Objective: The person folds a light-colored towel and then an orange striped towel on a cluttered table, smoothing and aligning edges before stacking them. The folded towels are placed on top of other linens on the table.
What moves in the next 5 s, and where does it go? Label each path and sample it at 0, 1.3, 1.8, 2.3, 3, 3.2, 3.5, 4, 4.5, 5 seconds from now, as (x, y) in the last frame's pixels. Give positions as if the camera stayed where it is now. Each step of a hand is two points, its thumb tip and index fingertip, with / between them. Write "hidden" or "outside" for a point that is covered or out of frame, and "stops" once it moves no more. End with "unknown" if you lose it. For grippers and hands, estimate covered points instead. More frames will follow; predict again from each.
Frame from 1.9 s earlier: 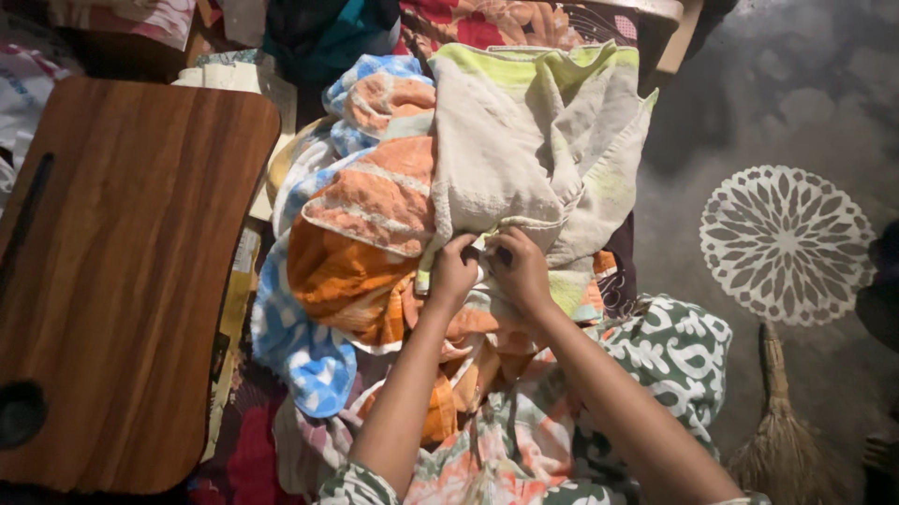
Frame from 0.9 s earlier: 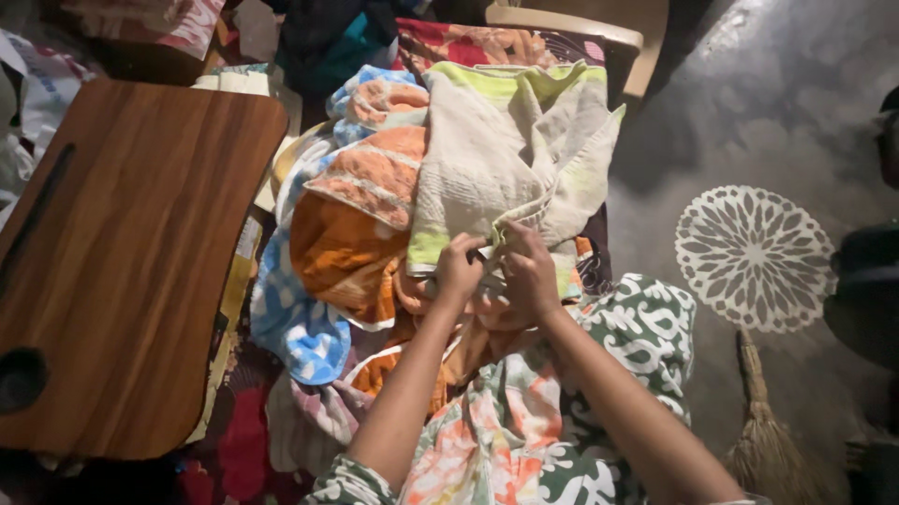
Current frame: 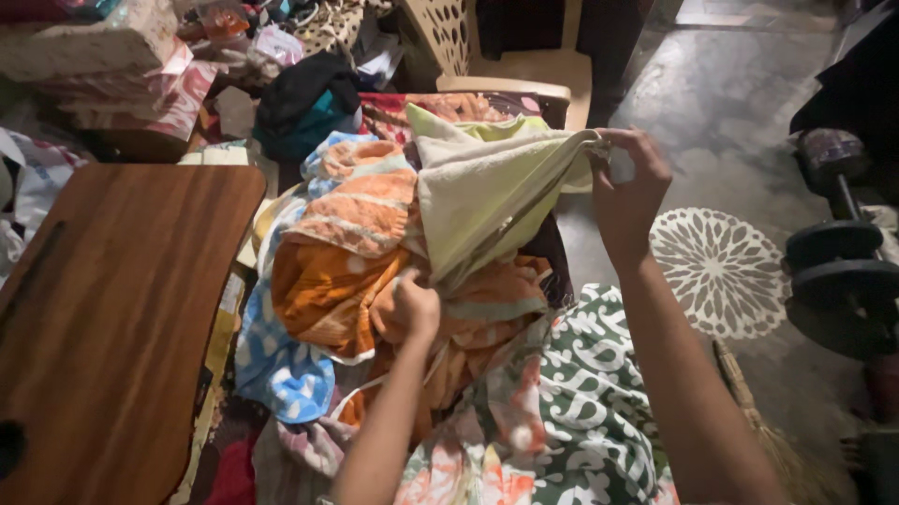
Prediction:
cream towel with lime-green borders: (485, 185) (520, 23) (477, 61) (456, 26) (415, 210) (421, 218) (425, 249) (417, 238) (427, 239) (417, 238)
left hand: (423, 288)/(423, 273) outside outside (240, 22)/outside (295, 305)/(314, 274) (299, 323)/(319, 297) (319, 373)/(327, 354) (484, 203)/(495, 190) (455, 195)/(441, 192) (440, 192)/(440, 197)
right hand: (591, 152)/(603, 132) outside outside (640, 105)/(633, 70) (530, 310)/(518, 285) (540, 323)/(526, 304) (552, 365)/(536, 359) (470, 291)/(476, 273) stops

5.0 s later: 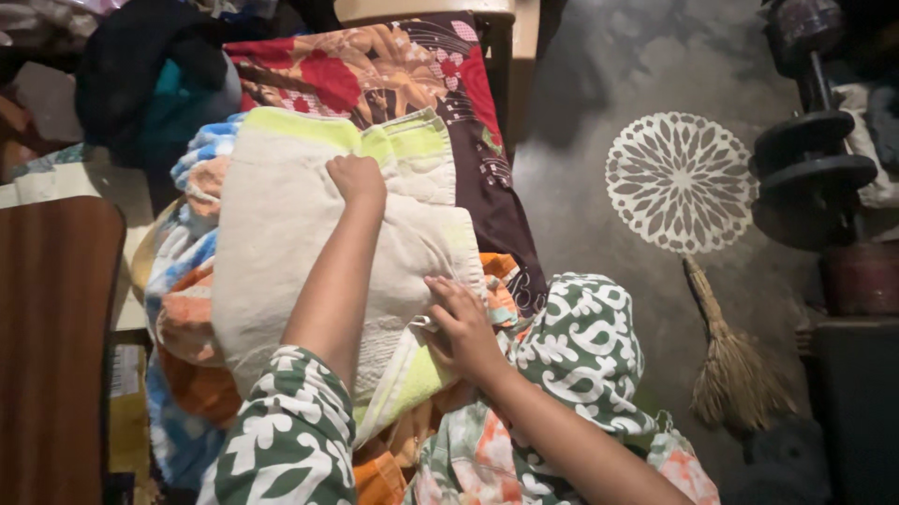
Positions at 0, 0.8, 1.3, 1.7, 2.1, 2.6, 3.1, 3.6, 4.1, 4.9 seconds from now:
cream towel with lime-green borders: (344, 260) (336, 257) (352, 260) (352, 255) (358, 246) (350, 264) (359, 293) (341, 321) (303, 360) (302, 310)
left hand: (364, 170)/(366, 173) (441, 138)/(436, 116) (405, 156)/(393, 121) (420, 98)/(413, 97) (431, 66)/(426, 34) (438, 213)/(436, 190) (469, 425)/(459, 348) outside/(431, 462) outside (401, 349)/(356, 286)
right hand: (425, 337)/(433, 317) (425, 349)/(433, 320) (425, 356)/(435, 337) (426, 365)/(432, 347) (427, 366)/(433, 349) (430, 356)/(435, 338) (462, 366)/(470, 352) (482, 275)/(449, 299) (450, 218)/(451, 209) (396, 276)/(393, 258)

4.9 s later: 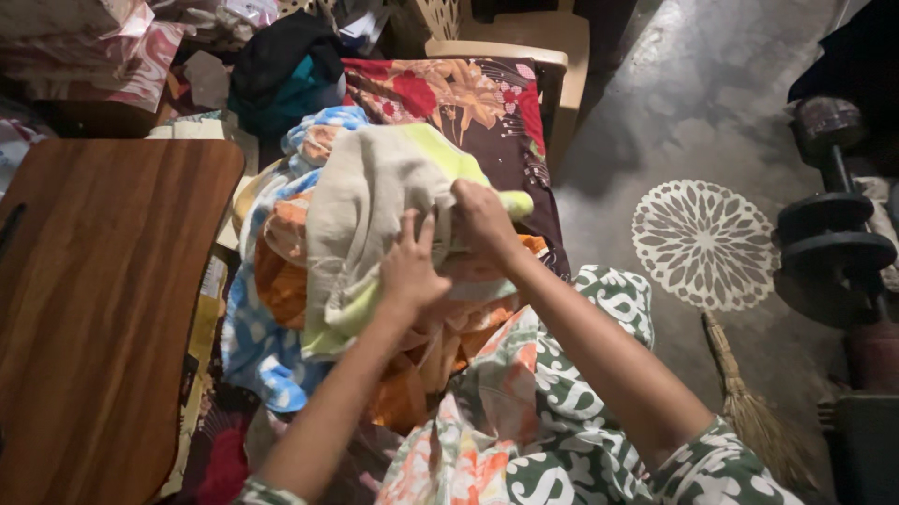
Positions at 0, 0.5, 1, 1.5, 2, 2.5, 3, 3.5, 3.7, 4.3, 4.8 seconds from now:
cream towel with lime-green borders: (386, 222) (392, 198) (410, 228) (396, 227) (401, 233) (396, 240) (400, 241) (406, 236) (405, 243) (405, 245) (435, 243)
left hand: (450, 267)/(428, 210) (396, 218)/(382, 196) (352, 224)/(341, 192) (471, 248)/(482, 222) (479, 274)/(495, 253) (477, 261)/(472, 254) (480, 234)/(472, 228) (438, 212)/(434, 193) (468, 269)/(478, 247) (496, 305)/(489, 287) (316, 264)/(303, 161)
right hand: (455, 213)/(456, 197) (474, 209)/(482, 187) (503, 218)/(513, 196) (496, 262)/(496, 246) (507, 295)/(503, 277) (507, 298)/(504, 294) (509, 302)/(512, 287) (506, 303)/(505, 291) (511, 302)/(510, 288) (505, 301)/(494, 274) (638, 155)/(650, 139)

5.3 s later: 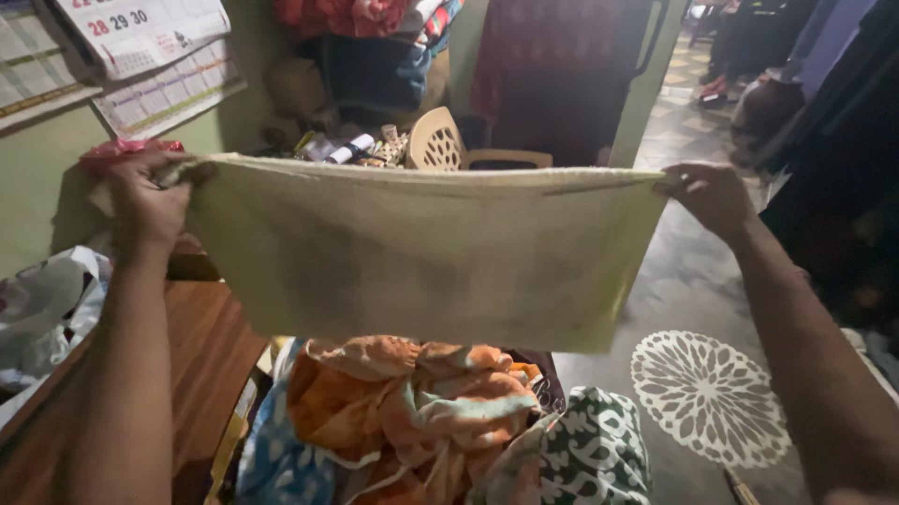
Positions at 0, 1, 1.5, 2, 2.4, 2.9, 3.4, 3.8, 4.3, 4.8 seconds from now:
cream towel with lime-green borders: (428, 255) (429, 184) (409, 307) (419, 312) (431, 310) (433, 303) (427, 310) (414, 308) (428, 345) (434, 336)
left hand: (207, 178)/(203, 167) (226, 127)/(233, 102) (201, 365)/(229, 335) (266, 295)/(271, 288) (324, 261)/(319, 268) (295, 300)/(291, 297) (300, 327)/(298, 336) (240, 323)/(223, 310) (271, 365)/(276, 360) (314, 328)/(282, 327)
right hand: (660, 190)/(664, 175) (622, 147)/(630, 147) (631, 337)/(618, 322) (610, 307)/(612, 306) (569, 294)/(564, 306) (595, 334)/(587, 349) (564, 341)/(562, 353) (603, 308)/(596, 308) (589, 340)/(573, 335) (582, 337)/(569, 334)

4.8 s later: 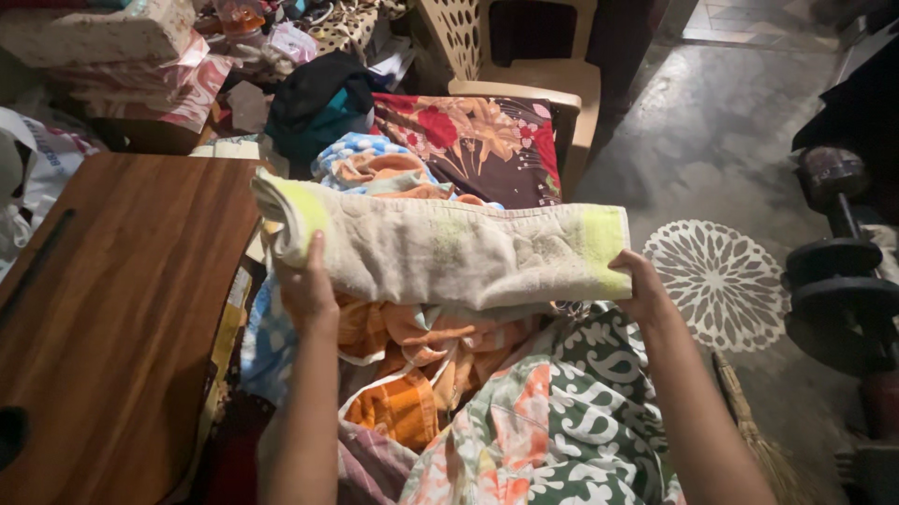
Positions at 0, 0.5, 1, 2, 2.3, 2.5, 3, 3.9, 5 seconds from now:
cream towel with lime-green borders: (452, 252) (498, 256) (506, 252) (537, 261) (540, 245) (540, 187) (504, 112) (484, 130) (489, 125)
orange striped towel: (442, 334) (442, 334) (442, 334) (442, 334) (442, 334) (442, 334) (442, 334) (442, 334) (498, 242)
left hand: (318, 240)/(281, 236) (456, 283)/(467, 261) (492, 268)/(479, 251) (483, 271)/(448, 248) (479, 250)/(482, 239) (470, 208)/(474, 194) (452, 123)/(441, 111) (473, 174)/(466, 152) (489, 267)/(473, 220)
right hand: (614, 260)/(598, 254) (604, 259)/(592, 255) (604, 263)/(596, 245) (602, 259)/(596, 243) (620, 249)/(618, 221) (620, 209)/(622, 185) (564, 127)/(574, 110) (504, 196)/(507, 168) (550, 254)/(571, 210)

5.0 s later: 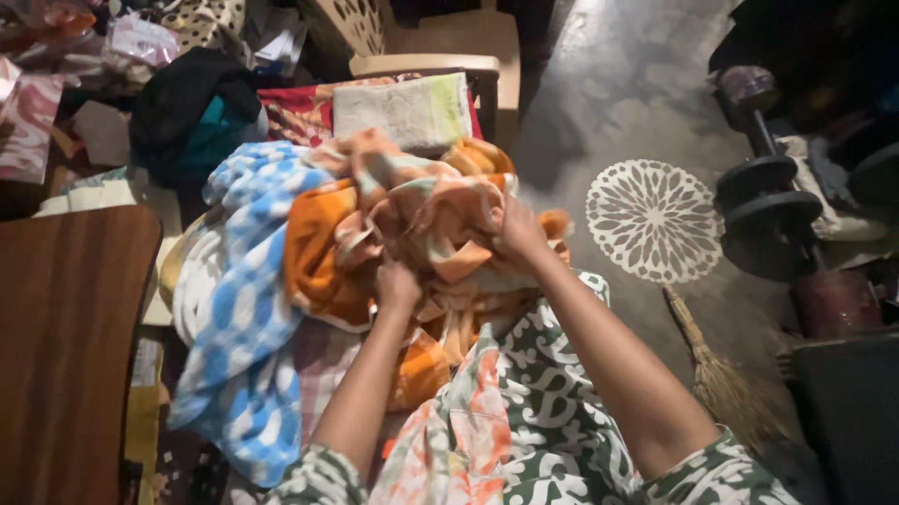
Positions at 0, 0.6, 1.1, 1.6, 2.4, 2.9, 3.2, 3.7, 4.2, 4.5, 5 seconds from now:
orange striped towel: (435, 224) (432, 224) (423, 223) (380, 237) (379, 229) (371, 227) (360, 233) (349, 253) (325, 283) (323, 300) (327, 296)
left hand: (429, 266)/(402, 219) (421, 306)/(407, 276) (406, 249)/(398, 223) (223, 268)/(234, 254) (446, 276)/(445, 256) (434, 250)/(452, 219) (386, 267)/(392, 252) (322, 278)/(326, 261) (429, 293)/(415, 246) (406, 275)/(414, 247) (310, 265)/(316, 248)
right hand: (490, 239)/(504, 188) (457, 284)/(460, 246) (470, 284)/(461, 244) (471, 283)/(467, 253) (508, 217)/(532, 194) (444, 268)/(442, 243) (458, 261)/(456, 236) (505, 206)/(499, 195) (474, 253)/(477, 233) (428, 285)/(438, 264) (494, 235)/(494, 229)

